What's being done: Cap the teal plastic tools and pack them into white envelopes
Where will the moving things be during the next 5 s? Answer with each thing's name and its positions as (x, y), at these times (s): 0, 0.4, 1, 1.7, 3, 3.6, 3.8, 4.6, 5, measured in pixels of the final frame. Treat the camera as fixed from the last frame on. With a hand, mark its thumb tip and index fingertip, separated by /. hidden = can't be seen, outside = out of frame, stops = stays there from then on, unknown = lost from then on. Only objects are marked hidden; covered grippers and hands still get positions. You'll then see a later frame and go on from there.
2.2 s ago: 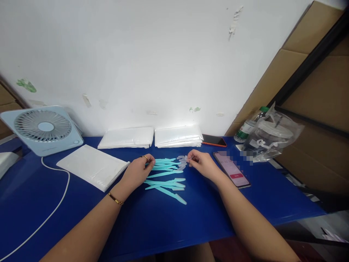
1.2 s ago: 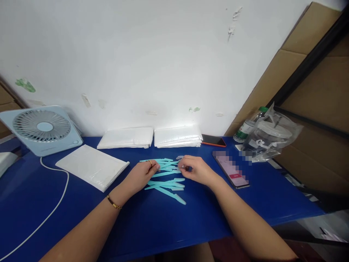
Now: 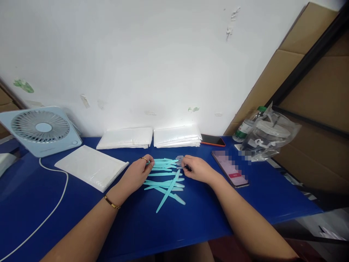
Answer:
left hand: (153, 162)/(152, 166) (154, 162)/(153, 166) (159, 169)/(157, 173) (153, 165)/(153, 168) (153, 171)/(153, 170) (154, 165)/(153, 168) (157, 167)/(156, 169) (153, 167)/(152, 168) (153, 165)/(151, 166)
right hand: (187, 169)/(184, 169) (187, 165)/(185, 165) (184, 174)/(182, 174) (185, 164)/(184, 165) (183, 163)/(182, 162) (181, 163)/(180, 164) (177, 167)/(176, 167) (185, 162)/(184, 163) (185, 166)/(183, 166)

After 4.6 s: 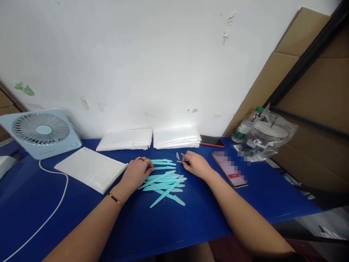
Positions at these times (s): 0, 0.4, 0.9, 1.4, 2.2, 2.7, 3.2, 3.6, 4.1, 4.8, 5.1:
left hand: (153, 168)/(152, 169) (153, 166)/(152, 167) (156, 168)/(156, 169) (153, 167)/(153, 168) (153, 168)/(153, 170) (153, 167)/(153, 170) (156, 168)/(155, 170) (157, 165)/(159, 159) (163, 171)/(165, 164) (164, 172)/(165, 164) (167, 175)/(168, 165)
right hand: (185, 162)/(184, 164) (185, 167)/(183, 167) (181, 165)/(176, 164) (184, 161)/(179, 161) (182, 165)/(177, 166) (182, 166)/(177, 167) (178, 168)/(173, 170) (192, 154)/(190, 153) (181, 163)/(179, 162) (181, 166)/(179, 165) (177, 165)/(175, 166)

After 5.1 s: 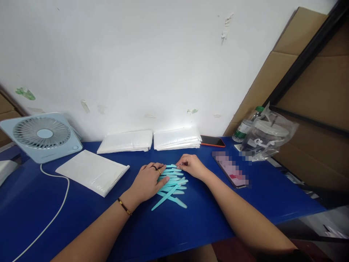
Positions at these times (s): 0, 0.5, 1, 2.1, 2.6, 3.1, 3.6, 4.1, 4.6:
white envelope: (93, 172) (93, 172) (93, 172) (93, 172) (93, 172) (88, 173) (146, 182) (145, 171) (150, 171)
bunch of teal plastic tools: (170, 183) (171, 188) (173, 203) (188, 201) (176, 192) (171, 195) (193, 180) (188, 175) hidden
left hand: (168, 177)/(169, 166) (168, 208)/(167, 165) (167, 198)/(168, 190) (176, 180)/(175, 178) (169, 185)/(165, 183) (141, 180)/(140, 168) (163, 216)/(169, 174) (158, 180)/(162, 164) (170, 180)/(173, 167)
right hand: (178, 167)/(176, 167) (178, 195)/(172, 160) (178, 200)/(173, 188) (182, 210)/(179, 195) (180, 183)/(177, 178) (173, 200)/(176, 197) (191, 184)/(196, 183) (197, 173)/(194, 171) (180, 170)/(168, 154)

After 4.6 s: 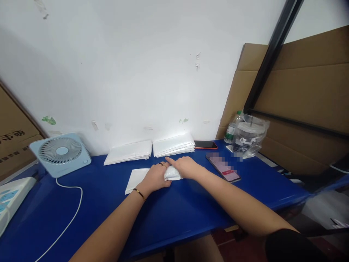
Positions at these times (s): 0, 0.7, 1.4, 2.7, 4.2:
white envelope: (152, 177) (149, 179) (147, 179) (144, 181) (171, 142)
left hand: (170, 180)/(171, 169) (169, 188)/(166, 160) (167, 187)/(162, 163) (166, 182)/(172, 169) (127, 159)/(128, 158)

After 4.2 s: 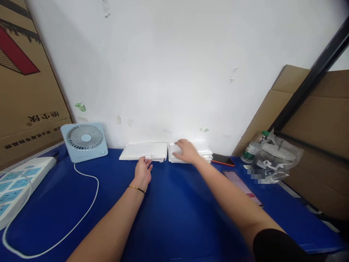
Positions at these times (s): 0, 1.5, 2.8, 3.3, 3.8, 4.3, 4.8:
white envelope: (144, 151) (163, 170) (165, 147) (148, 124) (140, 153) (149, 155) (149, 155)
bunch of teal plastic tools: hidden (192, 189) (174, 184) (174, 186) (179, 184) (184, 183) (194, 193)
left hand: (145, 157)/(146, 157) (138, 149)/(138, 151) (169, 104)/(164, 101) (149, 77)/(146, 69) (117, 144)/(111, 146) (174, 202)/(171, 171) (197, 206)/(195, 186)
right hand: (178, 152)/(178, 144) (191, 174)/(187, 166) (180, 195)/(176, 172) (181, 193)/(176, 175) unknown

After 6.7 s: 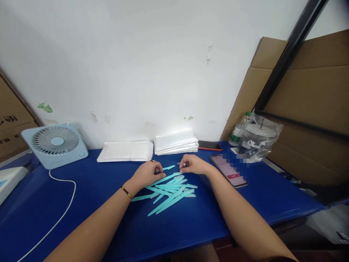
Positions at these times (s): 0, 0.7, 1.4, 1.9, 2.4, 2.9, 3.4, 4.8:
left hand: (165, 175)/(161, 173) (168, 178)/(164, 177) (162, 170)/(161, 171) (163, 175)/(159, 177) (166, 181)/(163, 182) (150, 187)/(148, 183) (168, 175)/(166, 176) (173, 187)/(169, 186)
right hand: (181, 172)/(181, 169) (183, 181)/(184, 176) (187, 167)/(189, 165) (183, 175)/(185, 174) (185, 185)/(185, 181) (185, 168)/(186, 167) (173, 176)/(173, 176) (183, 181)/(182, 177)

